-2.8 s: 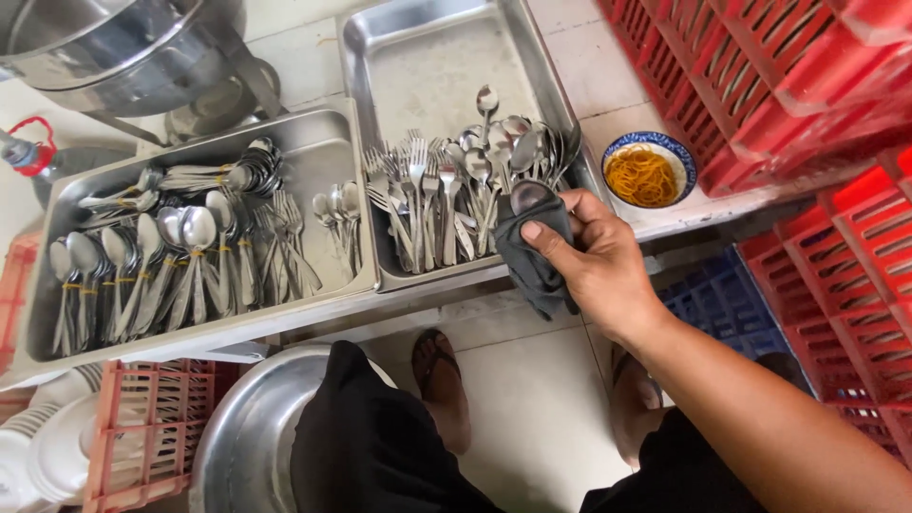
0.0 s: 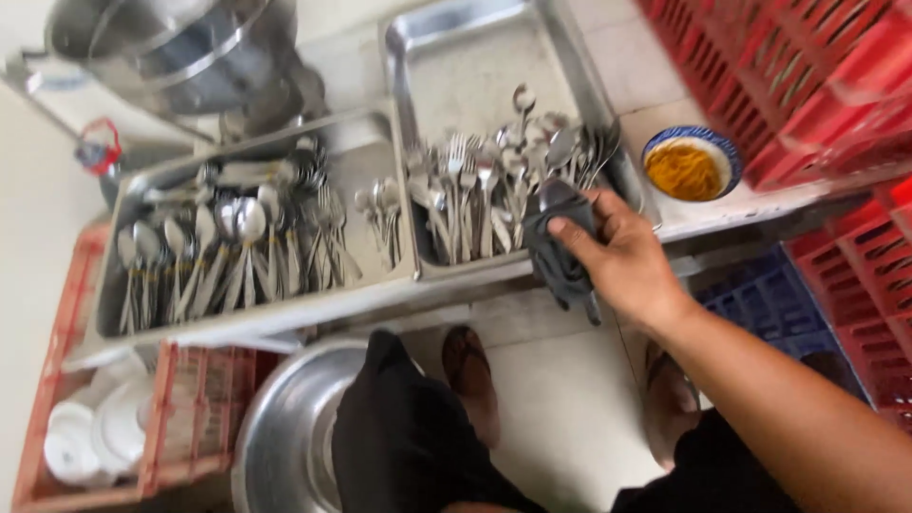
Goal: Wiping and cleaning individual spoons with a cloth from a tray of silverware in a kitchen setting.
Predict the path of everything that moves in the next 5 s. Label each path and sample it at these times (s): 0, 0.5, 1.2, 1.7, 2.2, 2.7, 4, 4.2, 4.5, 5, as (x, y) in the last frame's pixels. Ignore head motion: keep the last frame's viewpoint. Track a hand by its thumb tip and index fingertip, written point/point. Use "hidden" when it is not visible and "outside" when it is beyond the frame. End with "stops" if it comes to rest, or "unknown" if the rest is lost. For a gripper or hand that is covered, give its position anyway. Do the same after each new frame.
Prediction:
dark grey cloth: (556, 254) (558, 250) (564, 228) (538, 228) (527, 212) (574, 202) (565, 166) (590, 165) (600, 181) (585, 159)
steel spoon: (557, 200) (567, 195) (587, 164) (558, 175) (540, 168) (539, 205) (536, 210) (563, 184) (561, 170) (567, 185)
right hand: (554, 218)/(558, 203) (565, 208)/(561, 210) (575, 185)/(594, 194) (545, 193)/(558, 183) (529, 220)/(543, 189) (559, 227)/(576, 163) (531, 224)/(586, 144) (601, 186)/(608, 161) (596, 165)/(571, 175) (576, 162)/(583, 168)

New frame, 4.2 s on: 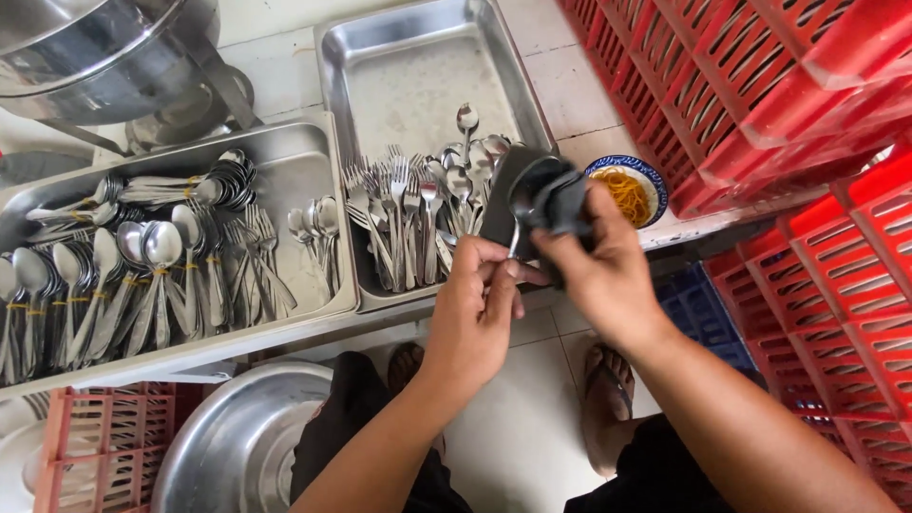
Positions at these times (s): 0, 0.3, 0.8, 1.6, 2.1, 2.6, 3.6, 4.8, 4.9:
dark grey cloth: (542, 202) (553, 222) (537, 197) (502, 220) (520, 207) (509, 228) (504, 225) (530, 204) (525, 206)
steel spoon: (517, 225) (515, 208) (520, 222) (507, 186) (517, 189) (503, 197) (497, 210) (497, 235) (489, 243)
left hand: (508, 263)/(510, 263) (508, 253)/(510, 251) (515, 258)/(516, 258) (492, 254)/(497, 252) (495, 251)/(503, 251) (480, 250)/(485, 240) (481, 251)/(496, 234) (483, 239)/(509, 249) (473, 238)/(508, 256)
right hand: (553, 224)/(558, 199) (550, 207)/(524, 213) (528, 200)/(535, 205) (518, 251)/(502, 220) (537, 241)/(523, 205) (529, 256)/(513, 221) (517, 248)/(499, 213) (541, 227)/(526, 195) (537, 231)/(523, 196)

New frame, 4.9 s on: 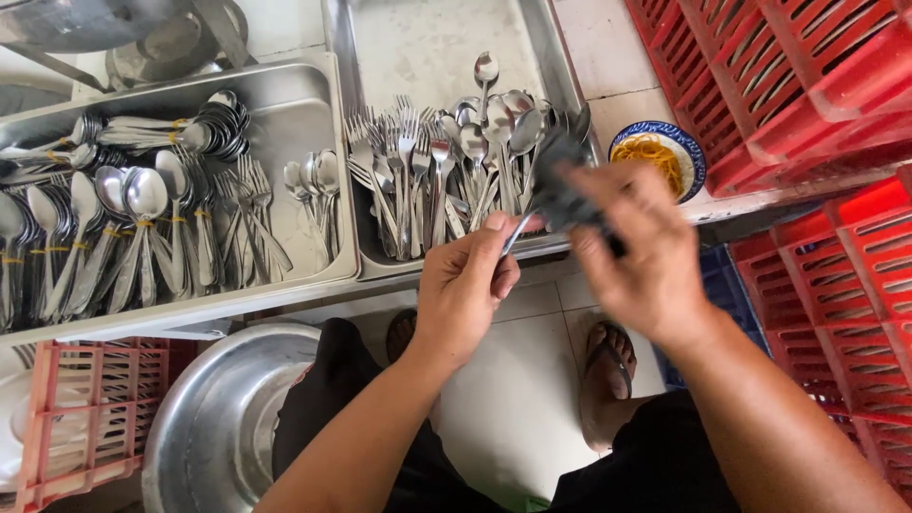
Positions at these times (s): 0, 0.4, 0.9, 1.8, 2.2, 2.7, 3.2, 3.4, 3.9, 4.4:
dark grey cloth: (567, 188) (541, 204) (640, 152) (596, 187) (517, 192) (523, 183) (565, 182) (552, 199) (586, 195) (545, 182)
steel spoon: (519, 228) (547, 170) (485, 152) (472, 158) (445, 160) (442, 158) (451, 162) (458, 164) (453, 173) (508, 212)
steel spoon: (514, 154) (514, 154) (514, 154) (514, 154) (514, 154) (509, 158) (511, 158) (492, 140) (485, 175) (532, 256)
left hand: (500, 222)/(539, 244) (504, 221)/(526, 256) (469, 195)/(492, 184) (494, 179)/(504, 194) (454, 169)/(482, 164) (453, 177)/(478, 174) (486, 181)/(491, 176) (511, 186)/(500, 169) (486, 190)/(502, 173) (534, 240)/(551, 238)
right hand: (578, 218)/(568, 176) (557, 226)/(539, 191) (651, 165)/(652, 148) (584, 207)/(579, 169) (511, 202)/(533, 199) (513, 195)/(530, 196) (524, 196)/(538, 202) (521, 204)/(532, 197) (545, 196)/(578, 156) (562, 216)/(551, 164)

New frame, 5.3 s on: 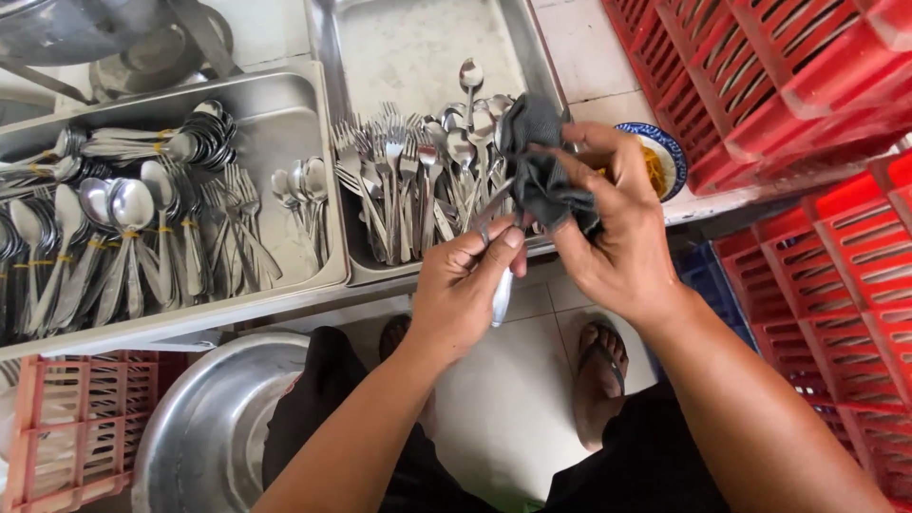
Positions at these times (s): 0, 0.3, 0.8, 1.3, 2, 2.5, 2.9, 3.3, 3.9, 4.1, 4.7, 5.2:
dark grey cloth: (542, 171) (549, 181) (559, 185) (556, 192) (590, 172) (555, 195) (569, 187) (561, 181) (562, 188) (536, 206) (540, 207) (513, 245)
steel spoon: (490, 211) (491, 212) (503, 218) (505, 220) (527, 237) (510, 223) (517, 223) (507, 220) (503, 221) (481, 225) (471, 215) (417, 199)
steel spoon: (510, 254) (513, 239) (523, 239) (522, 236) (536, 242) (523, 235) (532, 231) (527, 226) (527, 225) (518, 211) (521, 183) (493, 227)
left hand: (514, 237)/(520, 276) (510, 238)/(503, 284) (520, 244)/(535, 228) (526, 246)/(544, 237) (539, 255)/(552, 288) (521, 245)/(531, 274) (530, 247)/(539, 279) (520, 245)/(536, 256) (527, 248)/(541, 236) (523, 241)/(538, 242) (529, 250)/(527, 247) (484, 199)/(486, 199)
right hand: (552, 200)/(542, 149) (547, 216)/(538, 181) (528, 209)/(534, 188) (541, 201)/(542, 182) (567, 179)/(580, 156) (535, 216)/(545, 197) (536, 196)/(539, 176) (537, 200)/(546, 178) (556, 197)/(556, 171) (523, 227)/(516, 207) (532, 219)/(524, 200) (512, 271)/(505, 250)

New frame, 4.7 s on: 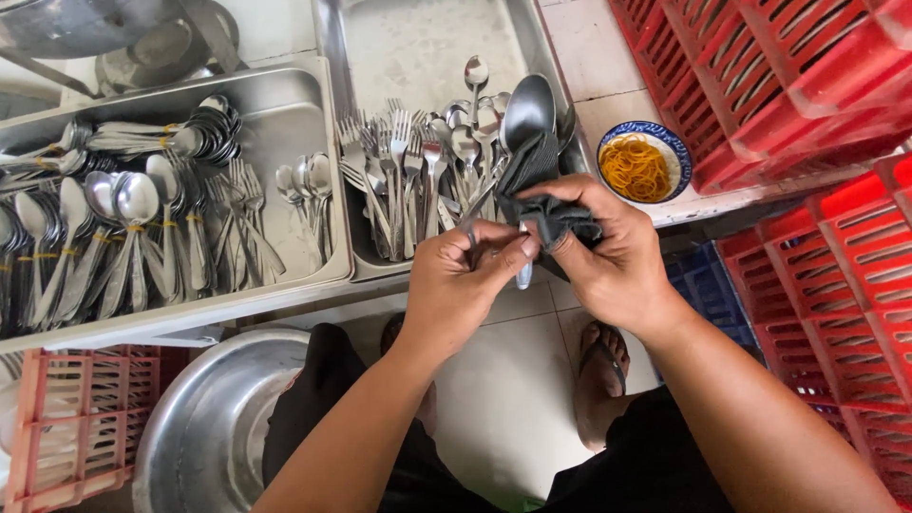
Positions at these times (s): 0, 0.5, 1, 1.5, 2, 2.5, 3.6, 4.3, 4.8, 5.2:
dark grey cloth: (544, 202) (518, 240) (492, 280) (503, 279) (510, 285) (509, 280) (558, 198) (534, 224) (593, 185) (608, 179)
steel spoon: (476, 211) (423, 194) (403, 196) (432, 191) (450, 193) (428, 190) (515, 229) (513, 253) (478, 200) (470, 153)
steel spoon: (526, 178) (499, 222) (476, 200) (475, 185) (466, 193) (462, 194) (519, 232) (516, 256) (483, 200) (475, 150)
left hand: (532, 246)/(530, 243) (488, 194)/(491, 194) (465, 188)/(472, 202) (481, 195)/(496, 194) (495, 205)/(523, 208) (476, 196)/(511, 226) (540, 251)/(541, 277) (527, 287)/(530, 297) (492, 211)/(518, 245) (484, 203)/(488, 195)
right hand: (537, 215)/(529, 196) (516, 266)/(509, 245) (494, 302)/(483, 283) (507, 300)/(496, 280) (517, 312)/(501, 293) (517, 305)/(505, 287) (571, 224)/(552, 186) (548, 255)/(526, 216) (589, 215)/(588, 176) (590, 194)/(587, 164)

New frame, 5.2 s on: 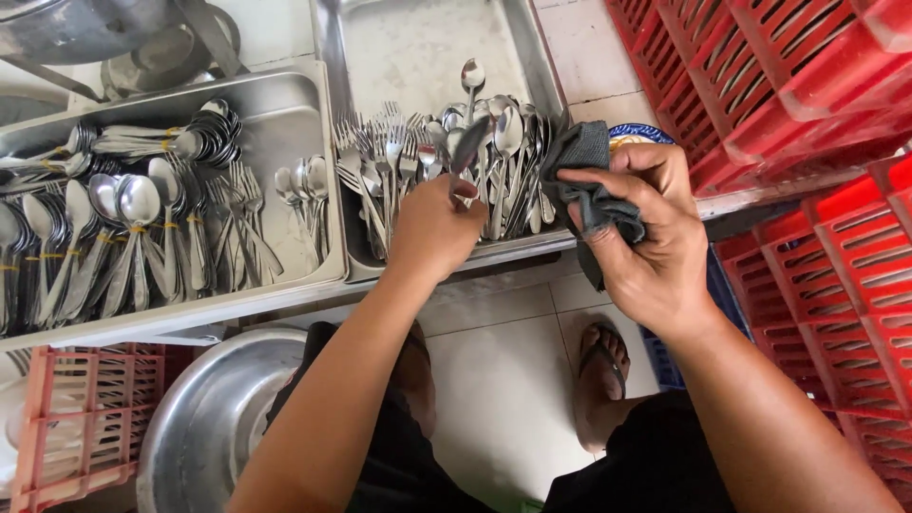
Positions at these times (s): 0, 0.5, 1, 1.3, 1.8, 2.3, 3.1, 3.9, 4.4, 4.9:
dark grey cloth: (591, 188) (593, 169) (594, 171) (597, 175) (605, 161) (573, 163) (559, 178) (543, 214) (565, 188) (538, 220)
steel spoon: (462, 160) (480, 143) (469, 129) (459, 129) (490, 189) (495, 225) (476, 234) (466, 230) (477, 231) (477, 236)
steel spoon: (466, 157) (483, 140) (472, 126) (462, 126) (493, 186) (498, 222) (479, 231) (469, 227) (480, 228) (480, 233)
steel spoon: hidden hidden (483, 171) (485, 166) (518, 214) (534, 226) (518, 229) (513, 224) (516, 227) (512, 231)
left hand: (475, 210)/(480, 201) (474, 189)/(474, 187) (479, 183)/(465, 194) (456, 166)/(461, 175) (518, 229)/(530, 204) (530, 256)/(537, 226) (513, 250)/(521, 219) (508, 251)/(514, 215) (512, 253)/(517, 210) (506, 258)/(521, 262)
right hand: (574, 204)/(570, 173) (580, 194)/(579, 159) (583, 192)/(581, 157) (583, 191)/(578, 160) (602, 190)/(649, 116) (592, 190)/(584, 131) (588, 206)/(563, 148) (568, 237)/(541, 184) (573, 200)/(579, 153) (557, 247)/(529, 183)

